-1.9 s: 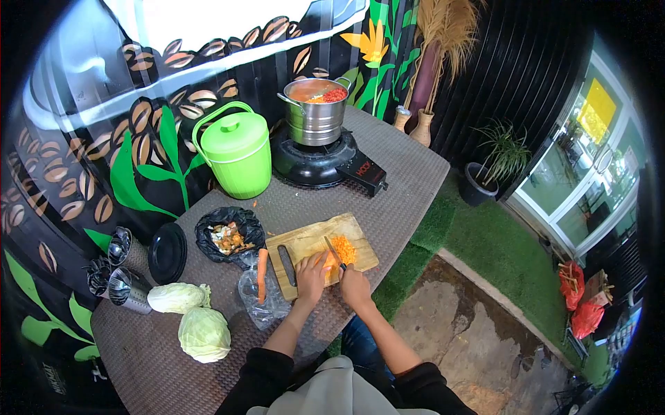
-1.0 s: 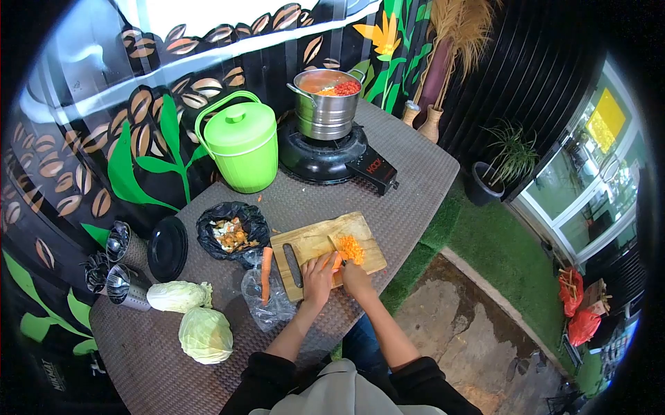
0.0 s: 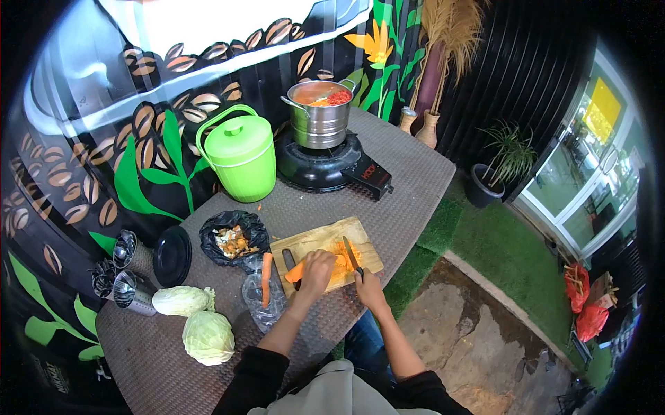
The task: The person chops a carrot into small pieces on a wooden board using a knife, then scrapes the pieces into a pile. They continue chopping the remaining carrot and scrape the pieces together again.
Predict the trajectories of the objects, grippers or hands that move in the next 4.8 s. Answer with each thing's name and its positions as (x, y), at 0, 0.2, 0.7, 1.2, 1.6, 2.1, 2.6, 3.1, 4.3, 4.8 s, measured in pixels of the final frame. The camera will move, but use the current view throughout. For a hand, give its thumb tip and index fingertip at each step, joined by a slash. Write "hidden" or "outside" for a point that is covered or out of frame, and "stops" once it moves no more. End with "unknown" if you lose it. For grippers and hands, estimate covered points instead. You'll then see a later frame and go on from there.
kitchen knife with black handle: (353, 258) (357, 260) (357, 260) (343, 264) (344, 265) (343, 269) (341, 271) (338, 263) stops
left hand: (333, 266)/(334, 253) (340, 265)/(341, 256) (338, 256)/(336, 251) (332, 264)/(327, 260) (335, 277)/(332, 271) (337, 277)/(333, 269) (337, 276)/(335, 267) (336, 276)/(334, 270) stops
right hand: (356, 271)/(362, 276) (360, 274)/(366, 278) (359, 278)/(363, 281) (346, 279)/(354, 282) (348, 280)/(355, 283) (348, 282)/(356, 285) (345, 286)/(354, 287) (343, 280)/(352, 280) stops

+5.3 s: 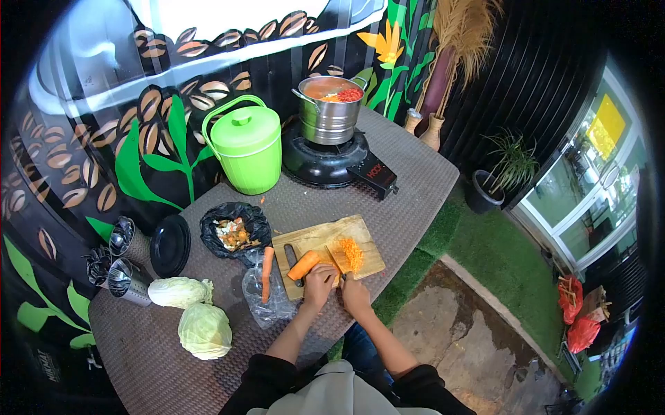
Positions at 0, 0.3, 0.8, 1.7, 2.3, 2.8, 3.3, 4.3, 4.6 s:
kitchen knife with black handle: (337, 262) (338, 263) (334, 258) (335, 260) (336, 263) (334, 264) (344, 256) (359, 275) (359, 274)
left hand: (335, 273)/(334, 270) (335, 274)/(335, 271) (334, 275)/(334, 271) (334, 275)/(334, 271) (334, 274)/(334, 270) (334, 275)/(334, 271) (334, 274)/(335, 269) (349, 266)/(344, 262) (347, 263)/(345, 260)
right hand: (341, 280)/(350, 282) (342, 280)/(351, 281) (339, 274)/(348, 276) (341, 274)/(350, 275) (339, 279)/(349, 279) (339, 280)/(349, 281) (352, 270)/(358, 273) (365, 284)/(374, 278) (367, 285)/(375, 278)

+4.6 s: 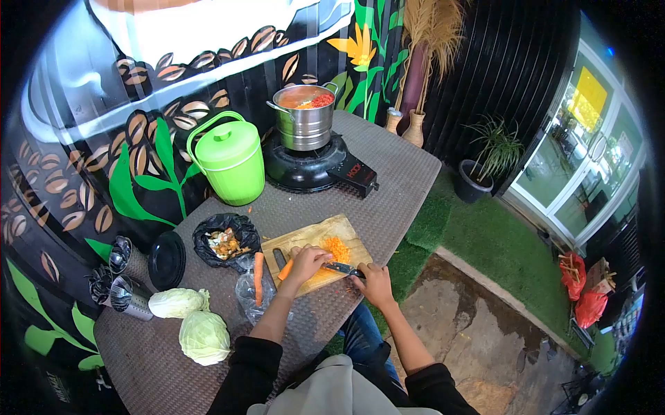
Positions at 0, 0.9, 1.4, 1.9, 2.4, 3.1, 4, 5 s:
kitchen knife with black handle: (345, 269) (361, 266) (358, 267) (352, 265) (345, 273) (342, 272) (334, 260) (332, 256)
left hand: (332, 259)/(330, 257) (328, 260)/(330, 259) (326, 269)/(333, 264) (327, 271)/(329, 265) (323, 270)/(325, 260) stops
right hand: (354, 278)/(361, 271) (373, 278)/(378, 276) (368, 279)/(375, 276) (363, 279)/(370, 279) (350, 286)/(357, 289) (348, 284)/(355, 287) (338, 270)/(345, 272) (336, 265)/(347, 271)

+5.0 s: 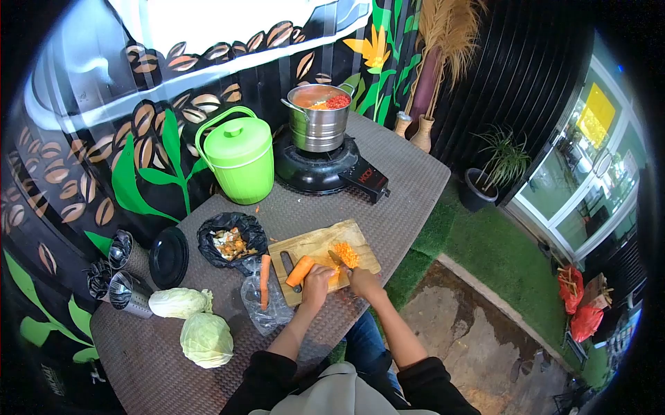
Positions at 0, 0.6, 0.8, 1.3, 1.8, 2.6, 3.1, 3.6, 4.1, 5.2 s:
kitchen knife with black handle: (342, 262) (338, 268) (338, 267) (338, 267) (338, 267) (335, 264) (335, 267) (333, 268) (331, 269) (328, 263)
right hand: (345, 272)/(355, 278) (341, 283)/(349, 286) (342, 280)/(351, 283) (342, 279)/(351, 280) (342, 280)/(351, 282) (337, 277)/(347, 279) (336, 282)/(346, 283) (335, 282)/(345, 286) (333, 284)/(342, 287) (333, 276)/(342, 279)

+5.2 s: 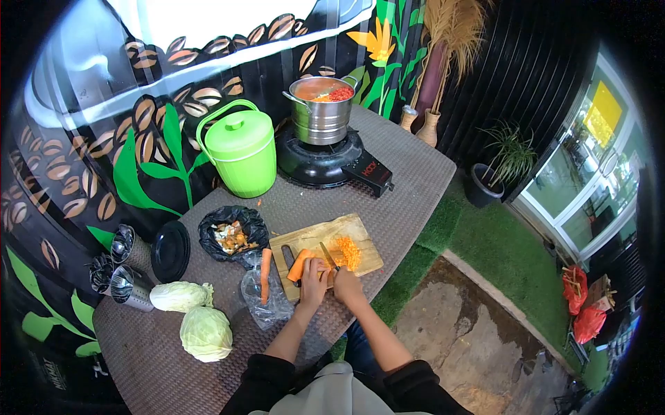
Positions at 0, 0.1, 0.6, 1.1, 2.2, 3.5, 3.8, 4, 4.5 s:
thick peeled carrot: (300, 265) (300, 265) (300, 265) (300, 265) (315, 264) (324, 264) stops

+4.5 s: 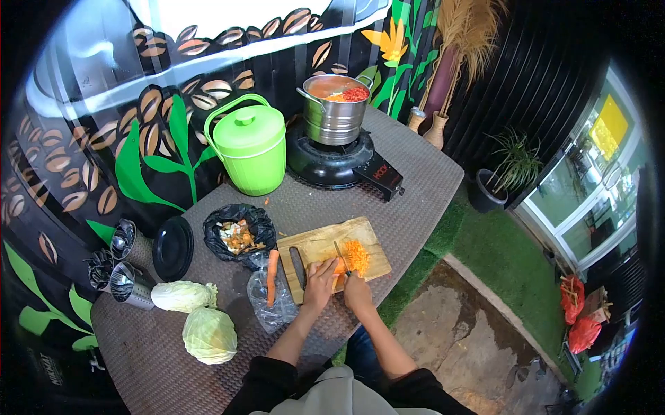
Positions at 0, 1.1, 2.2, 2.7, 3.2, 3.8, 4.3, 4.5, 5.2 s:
kitchen knife with black handle: (342, 259) (336, 267) (359, 262) (367, 272) (373, 271) (358, 266) (341, 280) (351, 271) (335, 274)
thick peeled carrot: (331, 270) (316, 282) (325, 286) stops
round carrot slice: hidden (353, 269) (353, 269) (353, 269) (349, 267) (344, 262) (331, 254) (333, 257) (311, 262)
left hand: (335, 277)/(337, 260) (321, 282)/(319, 267) (325, 280)/(323, 264) (349, 269)/(349, 262) (353, 267)/(348, 260) (343, 257)/(339, 256) (326, 253)/(324, 248) (327, 257)/(326, 252) (307, 264)/(304, 258)
right hand: (344, 277)/(353, 280) (343, 284)/(348, 287) (363, 277)/(363, 279) (370, 286)/(368, 294) (379, 285)/(376, 291) (362, 281)/(358, 294) (350, 290)/(352, 296) (357, 281)/(360, 288) (344, 281)/(354, 284)

